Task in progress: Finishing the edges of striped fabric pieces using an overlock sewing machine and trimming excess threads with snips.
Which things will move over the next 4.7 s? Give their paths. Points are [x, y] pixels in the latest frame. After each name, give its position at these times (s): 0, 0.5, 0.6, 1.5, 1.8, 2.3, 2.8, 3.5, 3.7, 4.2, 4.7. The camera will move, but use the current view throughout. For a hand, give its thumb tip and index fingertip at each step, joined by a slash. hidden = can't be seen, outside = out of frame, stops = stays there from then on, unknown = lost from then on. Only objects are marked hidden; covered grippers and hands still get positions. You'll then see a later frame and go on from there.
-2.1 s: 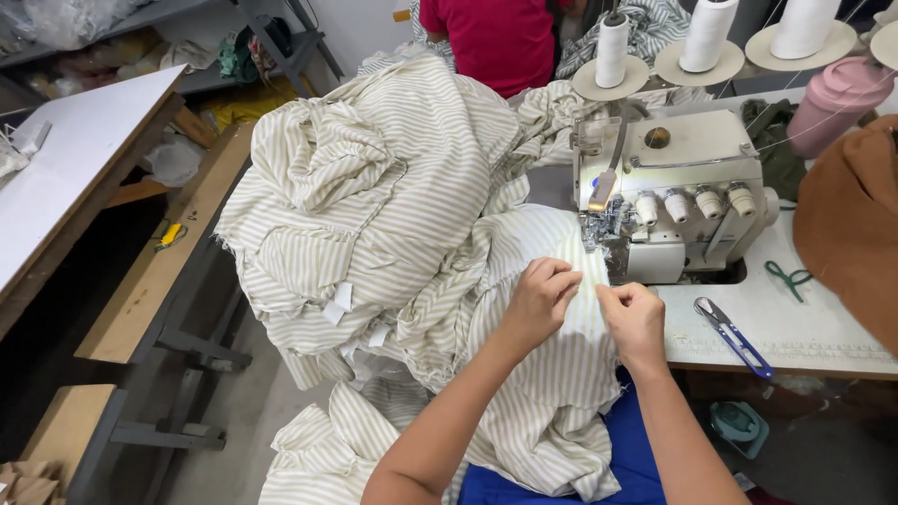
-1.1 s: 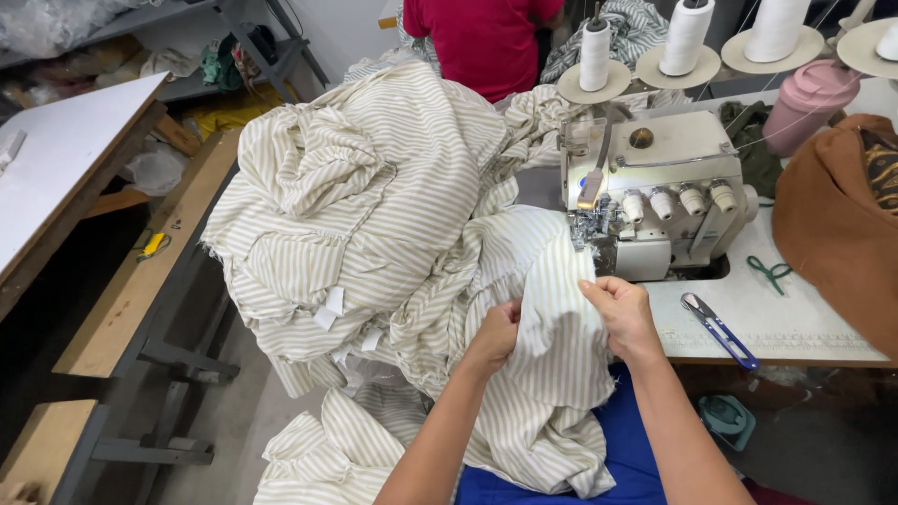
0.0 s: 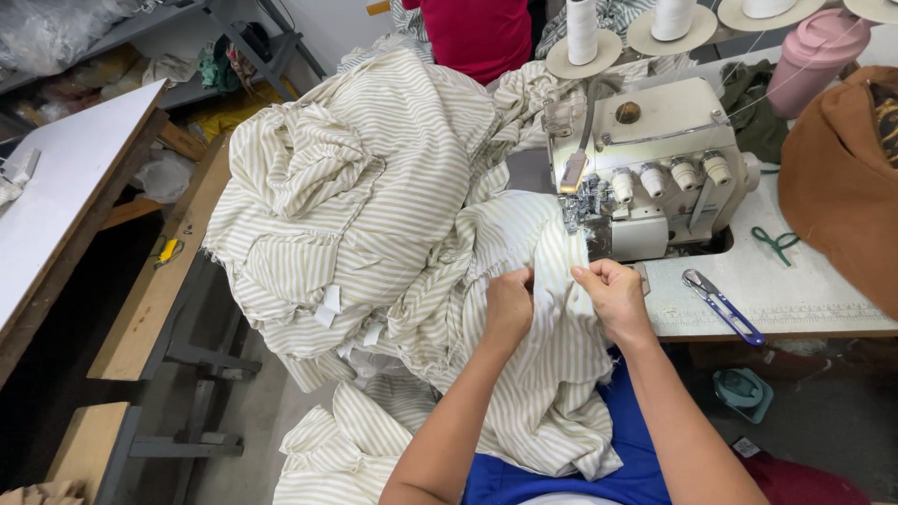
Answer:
beige and white striped fabric piece: [544, 330] [539, 317] [545, 317] [551, 322] [554, 322] [539, 336] [519, 319] [508, 324] [523, 327] [541, 336] [528, 328]
left hand: [542, 284]/[540, 288] [513, 242]/[514, 241] [541, 238]/[547, 230] [567, 259]/[583, 241] [565, 263]/[581, 247] [565, 269]/[575, 250] [588, 305]/[573, 303] [573, 279]/[556, 279] [577, 276]/[557, 275] [564, 257]/[562, 251] [564, 288]/[567, 281]
right hand: [578, 269]/[579, 275] [585, 272]/[579, 275] [582, 273]/[576, 277] [583, 271]/[575, 273] [583, 269]/[574, 271] [590, 274]/[580, 278] [582, 313]/[578, 301] [575, 290]/[570, 283] [573, 290]/[573, 272] [559, 284]/[562, 278] [564, 299]/[555, 305]

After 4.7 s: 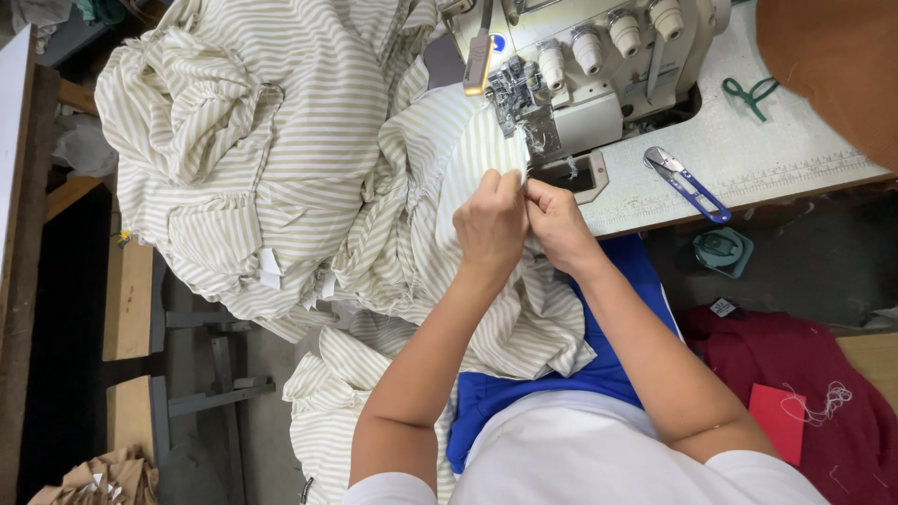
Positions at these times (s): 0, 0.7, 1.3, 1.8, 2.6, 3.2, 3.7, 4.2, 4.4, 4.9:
beige and white striped fabric piece: [484, 241] [488, 236] [497, 241] [498, 247] [500, 248] [495, 242] [493, 238] [493, 232] [490, 228] [487, 223]
left hand: [514, 191]/[516, 183] [458, 208]/[451, 195] [507, 207]/[506, 201] [475, 199]/[475, 196] [505, 171]/[516, 143] [507, 171]/[518, 150] [498, 167]/[516, 153] [499, 155]/[508, 153] [502, 156]/[507, 163] [476, 153]/[493, 144]
right hand: [522, 200]/[512, 209] [529, 190]/[527, 197] [535, 189]/[531, 191] [543, 188]/[539, 189] [539, 190]/[531, 196] [543, 192]/[536, 196] [541, 185]/[535, 188] [541, 183]/[535, 190] [535, 174]/[530, 182] [527, 173]/[523, 182]

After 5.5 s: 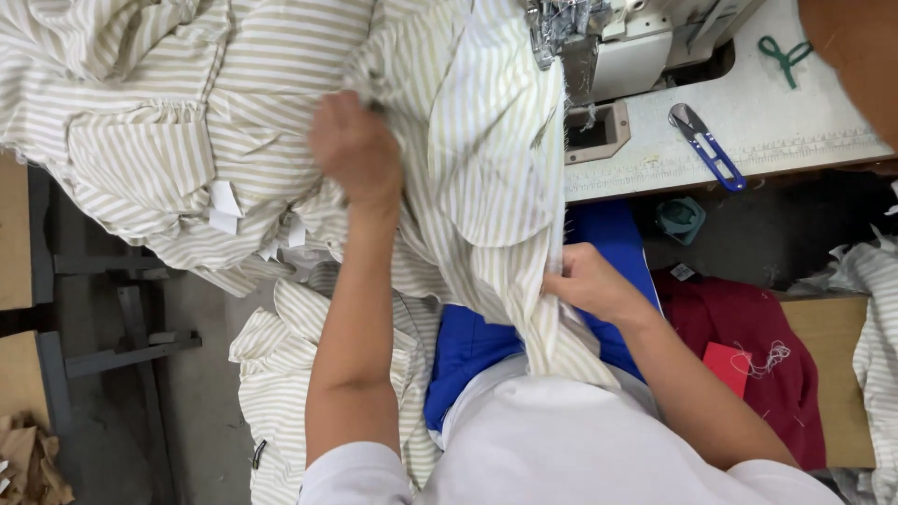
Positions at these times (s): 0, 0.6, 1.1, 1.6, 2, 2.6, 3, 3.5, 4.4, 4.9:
left hand: [344, 117]/[357, 112] [459, 172]/[445, 169] [447, 167]/[447, 173] [470, 177]/[469, 181] [469, 186]/[466, 189] [446, 172]/[439, 184] [405, 144]/[436, 160] [464, 108]/[469, 103] [542, 127]/[541, 122] [533, 117]/[544, 102]
right hand: [527, 278]/[525, 283] [546, 151]/[532, 151] [542, 126]/[539, 119] [560, 112]/[561, 114] [564, 125]/[561, 130] [559, 134]/[562, 129] [557, 134]/[555, 127] [557, 133]/[556, 128] [555, 136]/[554, 132] [555, 106]/[560, 105]

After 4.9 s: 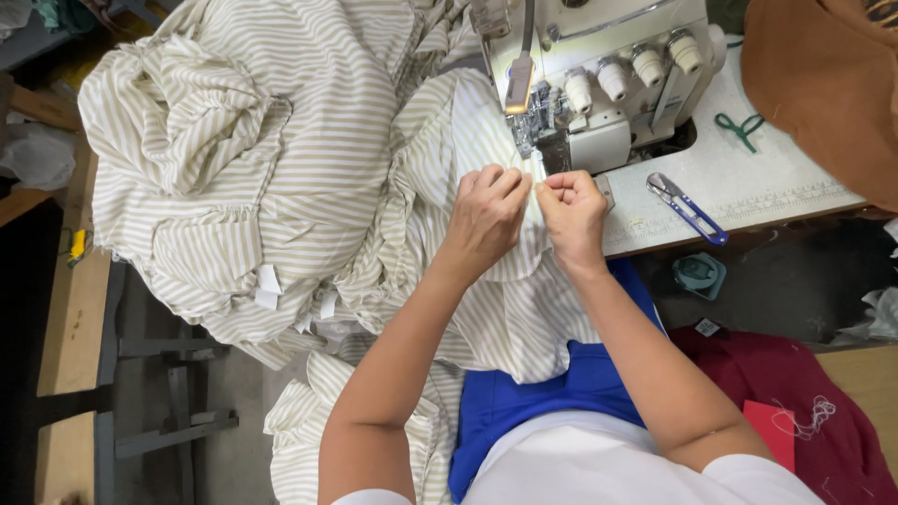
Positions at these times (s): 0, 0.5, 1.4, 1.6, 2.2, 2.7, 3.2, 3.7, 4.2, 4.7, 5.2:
beige and white striped fabric piece: [488, 238] [493, 239] [484, 240] [473, 235] [476, 239] [469, 242] [486, 231] [494, 232] [486, 227] [488, 226] [476, 224]
left hand: [521, 196]/[529, 184] [511, 198]/[527, 180] [406, 247]/[404, 252] [379, 238]/[378, 248] [457, 237]/[457, 239] [493, 239]/[499, 225] [506, 206]/[496, 198] [509, 177]/[504, 184] [517, 186]/[520, 179] [527, 194]/[527, 190] [532, 201]/[531, 198]
right hand: [541, 185]/[546, 184] [532, 197]/[535, 205] [537, 200]/[542, 201] [532, 211]/[534, 206] [529, 251]/[536, 239] [503, 300]/[490, 290] [534, 213]/[544, 201] [556, 201]/[554, 196] [519, 213]/[516, 194] [552, 208]/[569, 196] [531, 235]/[523, 221]

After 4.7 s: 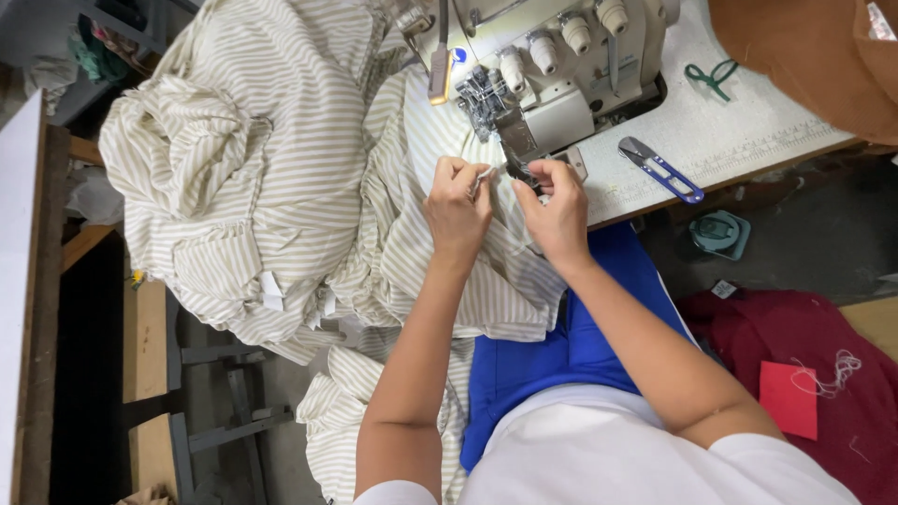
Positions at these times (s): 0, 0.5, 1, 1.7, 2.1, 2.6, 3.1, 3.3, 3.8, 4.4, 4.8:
beige and white striped fabric piece: [456, 210] [448, 209] [445, 212] [445, 213] [442, 213] [440, 213] [435, 212] [436, 215] [455, 212] stops
left hand: [488, 175]/[488, 170] [495, 181]/[493, 178] [493, 217]/[496, 215] [510, 234]/[508, 230] [481, 196]/[495, 173] [484, 186]/[496, 159] [489, 180]/[494, 158] [487, 181]/[493, 165] [426, 166]/[436, 157] [439, 171]/[447, 177] [452, 169]/[454, 173]
right hand: [517, 184]/[533, 171] [506, 213]/[496, 201] [512, 210]/[501, 208] [504, 197]/[500, 199] [505, 191]/[495, 175] [511, 182]/[504, 181] [507, 175]/[498, 178] [504, 178]/[499, 182] [512, 177]/[508, 185] [510, 177]/[510, 184] [503, 178]/[499, 150]

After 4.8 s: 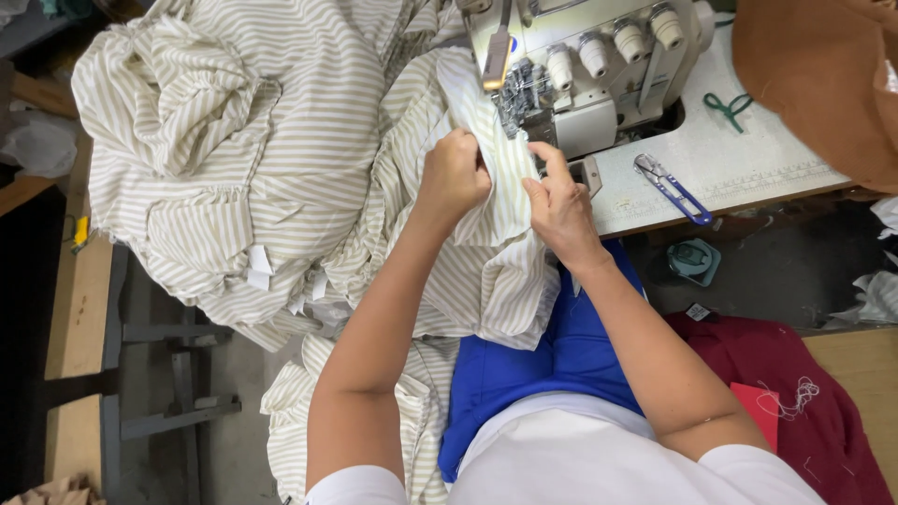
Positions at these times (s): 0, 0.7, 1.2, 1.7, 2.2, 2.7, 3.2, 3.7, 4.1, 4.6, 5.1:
beige and white striped fabric piece: [477, 208] [472, 207] [471, 208] [470, 207] [471, 219] [462, 224] [462, 224] [463, 224] [463, 223] [460, 224] [465, 217]
left hand: [475, 163]/[475, 167] [451, 145]/[460, 147] [472, 155]/[470, 147] [438, 162]/[435, 154] [514, 174]/[515, 172] [514, 178]/[504, 180] [519, 172]/[514, 166] [513, 177]/[510, 171] [518, 184]/[512, 181] [521, 167]/[526, 168] [515, 183]/[510, 183]
right hand: [530, 178]/[530, 149] [534, 178]/[533, 160] [535, 179]/[533, 159] [540, 176]/[545, 167] [535, 180]/[533, 177] [523, 179]/[519, 163] [516, 181]/[507, 170] [518, 184]/[517, 183] [525, 194]/[523, 202] [526, 198]/[519, 209] [523, 200]/[518, 195]

